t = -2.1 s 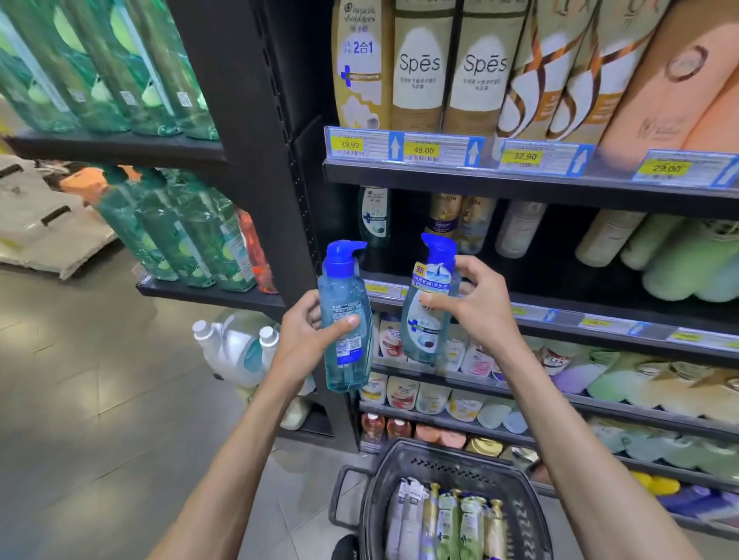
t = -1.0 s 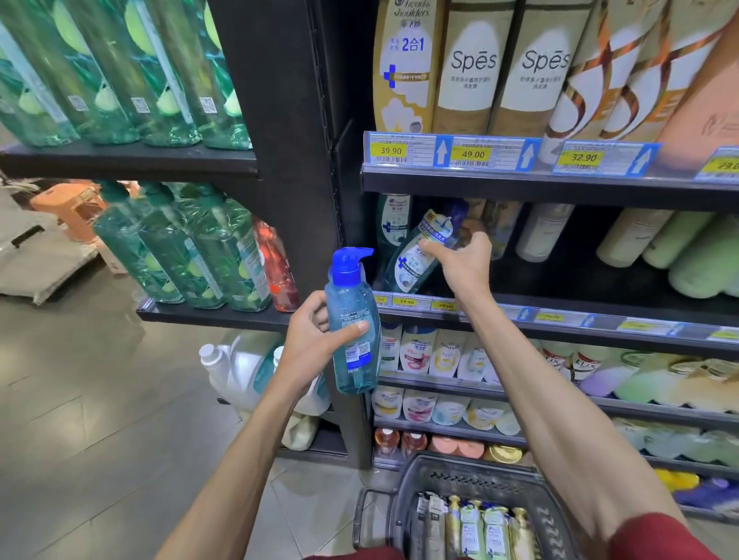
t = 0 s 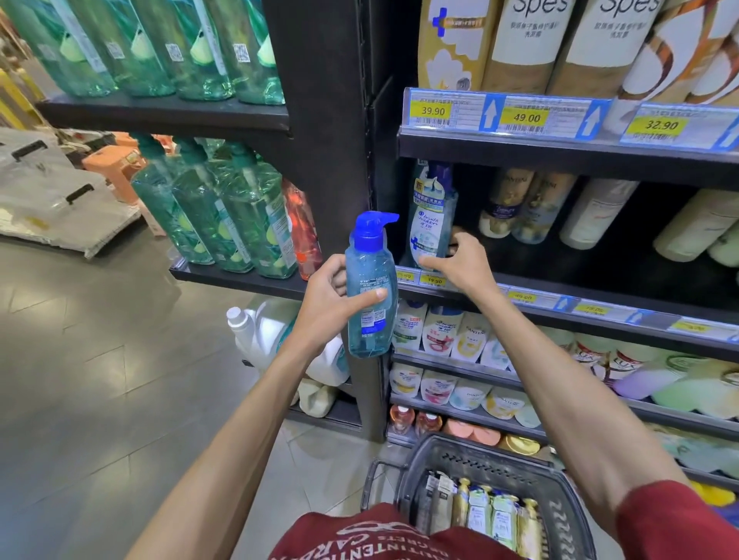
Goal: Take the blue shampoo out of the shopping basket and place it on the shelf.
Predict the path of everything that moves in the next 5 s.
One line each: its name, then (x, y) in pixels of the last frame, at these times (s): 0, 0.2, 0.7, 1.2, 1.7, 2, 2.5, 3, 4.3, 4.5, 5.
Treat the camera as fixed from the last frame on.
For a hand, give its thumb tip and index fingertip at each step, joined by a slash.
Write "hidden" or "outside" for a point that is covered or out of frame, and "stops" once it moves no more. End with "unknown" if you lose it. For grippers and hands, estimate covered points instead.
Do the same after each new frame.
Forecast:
blue shampoo pump bottle: (431, 216) (433, 215) (429, 212) (429, 210) (428, 211) (427, 200) stops
blue shampoo pump bottle: (371, 289) (369, 288) (367, 286) (369, 285) (369, 284) (390, 286) (447, 277) (463, 275) (450, 278) stops
left hand: (382, 292)/(365, 271) (380, 292)/(363, 270) (376, 292)/(360, 268) (376, 291)/(362, 267) (379, 289)/(365, 265) (405, 288)/(387, 265) (462, 280)/(440, 250) (481, 276)/(451, 254) (461, 271)/(445, 237) (465, 271)/(444, 236) (446, 266)/(425, 235)
right hand: (418, 261)/(436, 245) (423, 255)/(453, 253) (421, 243)/(440, 240) (422, 241)/(443, 240) (436, 245)/(458, 240) (460, 272)/(472, 256) (450, 327)/(458, 305) (441, 325)/(476, 290) (446, 336)/(452, 298) (427, 323)/(450, 296) (424, 314)/(443, 295)

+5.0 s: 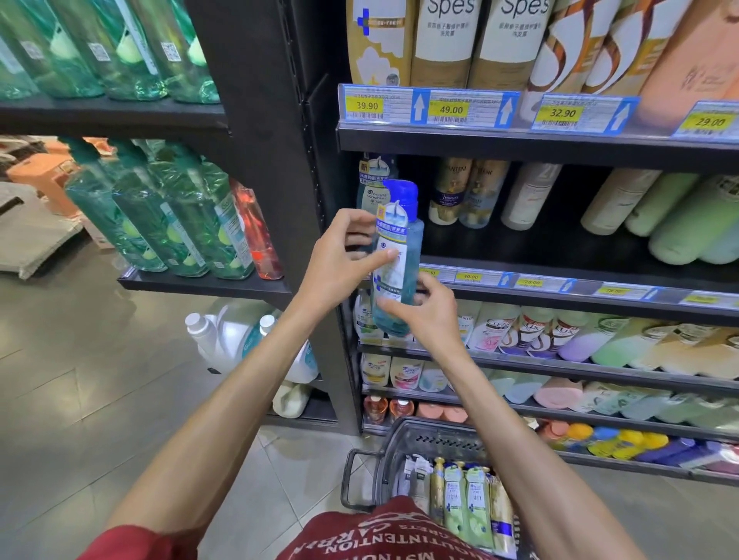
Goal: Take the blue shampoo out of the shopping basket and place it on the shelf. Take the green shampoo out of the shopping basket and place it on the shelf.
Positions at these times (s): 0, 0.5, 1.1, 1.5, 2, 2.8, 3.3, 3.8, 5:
blue shampoo pump bottle: (396, 260) (413, 231) (406, 210) (399, 214) (373, 209) (373, 209) (373, 208) (372, 209) (390, 214)
left hand: (394, 252)/(373, 224) (329, 227)/(299, 186) (321, 222)/(293, 179) (322, 222)/(295, 181) (324, 236)/(301, 195) (323, 236)/(302, 195) (324, 236)/(302, 195) (324, 240)/(303, 197) (450, 345)/(439, 306)
right hand: (378, 299)/(396, 280) (395, 262)/(408, 247) (378, 237)/(406, 221) (380, 246)/(405, 223) (369, 249)/(395, 228) (371, 244)/(395, 230) (371, 243)/(394, 229) (371, 243)/(396, 231) (536, 344)/(539, 306)

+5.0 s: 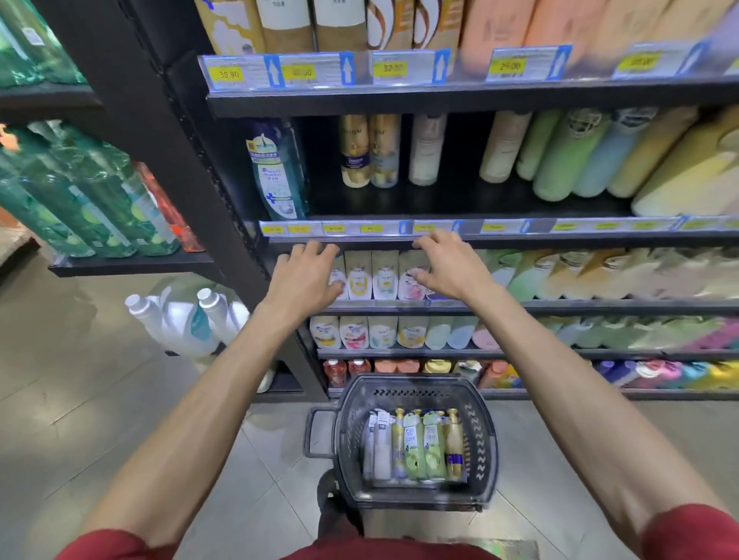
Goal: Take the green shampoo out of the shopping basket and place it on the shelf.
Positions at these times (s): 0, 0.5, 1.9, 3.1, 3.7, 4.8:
left hand: (339, 281)/(331, 251) (384, 328)/(374, 303) (394, 435)/(388, 428) (420, 444)/(409, 437) stops
right hand: (415, 273)/(420, 242) (449, 339)/(459, 306) (428, 434)/(438, 426) (426, 433)/(434, 426) (425, 434)/(435, 425) (438, 427)/(454, 421)

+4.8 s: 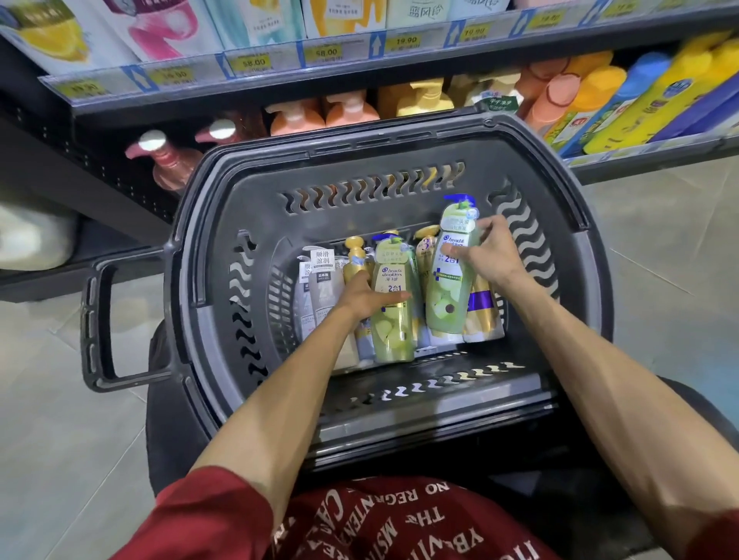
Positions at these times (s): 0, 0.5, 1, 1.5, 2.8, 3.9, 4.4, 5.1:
green shampoo pump bottle: (451, 270) (446, 265) (424, 95) hidden hidden hidden hidden hidden
green shampoo pump bottle: (393, 301) (372, 298) (259, 231) hidden hidden hidden hidden hidden
left hand: (408, 296)/(390, 284) (380, 293)/(371, 287) (277, 216)/(255, 211) unknown
right hand: (443, 249)/(474, 231) (442, 243)/(469, 227) (408, 132)/(452, 101) unknown

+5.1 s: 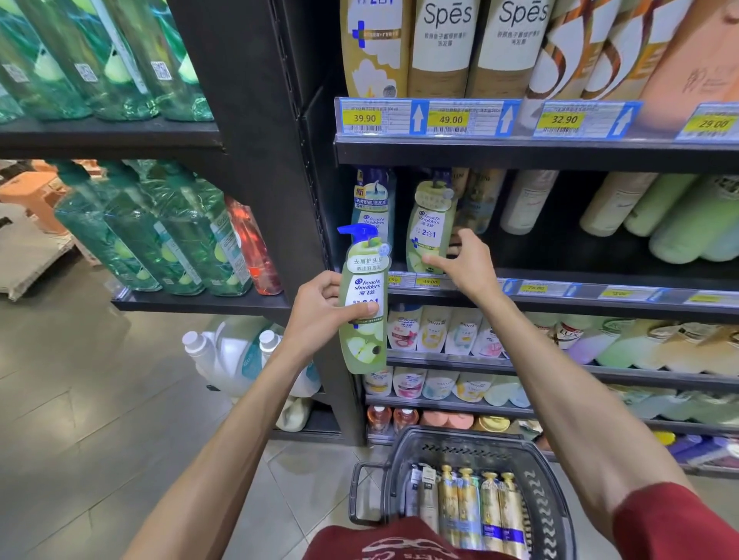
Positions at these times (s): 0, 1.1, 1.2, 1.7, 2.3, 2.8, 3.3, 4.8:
green shampoo pump bottle: (430, 226) (421, 213) (421, 212) (421, 211) (415, 196) stops
green shampoo pump bottle: (364, 304) (360, 293) (358, 292) (360, 290) (385, 282) (415, 284) (439, 286) (460, 233)
left hand: (377, 309)/(356, 290) (371, 300)/(348, 283) (369, 299)/(347, 282) (371, 297)/(349, 280) (394, 280)/(378, 267) (423, 278)/(409, 269) (399, 272)/(396, 274) (378, 300)/(376, 276)
right hand: (421, 258)/(445, 242) (421, 245)/(433, 249) (421, 243)/(432, 243) (419, 246)/(434, 249) (415, 310)/(419, 279) (411, 326)/(417, 303) (429, 314)/(435, 301) (432, 260)/(455, 243)

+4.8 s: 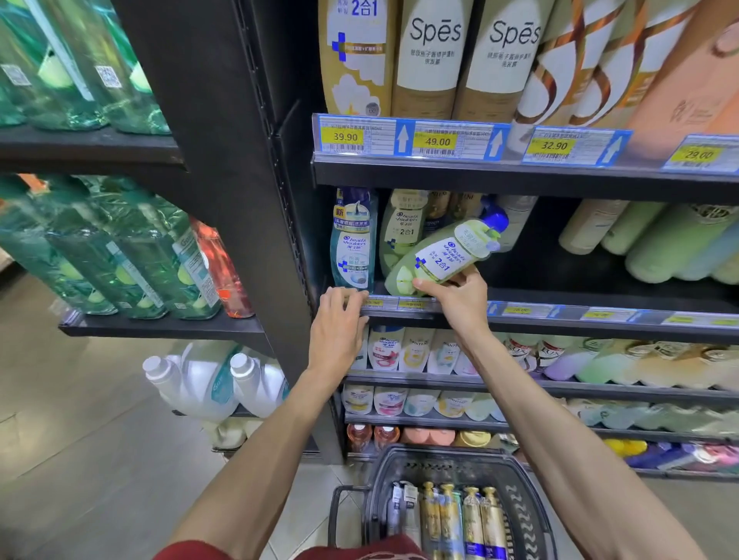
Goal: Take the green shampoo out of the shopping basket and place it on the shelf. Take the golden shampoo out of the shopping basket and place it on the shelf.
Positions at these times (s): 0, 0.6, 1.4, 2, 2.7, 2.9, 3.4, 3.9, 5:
green shampoo pump bottle: (445, 255) (408, 246) (404, 247) (405, 247) (406, 248) (405, 247) (391, 252) stops
left hand: (359, 322)/(356, 298) (361, 321)/(356, 298) (361, 321)/(357, 297) (360, 320)/(358, 295) (371, 318)/(358, 296) (373, 317)/(359, 295) (375, 313)/(362, 296) (431, 377)/(422, 339) (465, 523)/(454, 493)
right hand: (415, 283)/(439, 264) (399, 286)/(411, 261) (396, 286)/(416, 264) (398, 281)/(419, 265) (399, 281)/(418, 262) (405, 285)/(422, 266) (473, 305)/(477, 285) (547, 389)/(549, 358) (559, 545)/(559, 522)

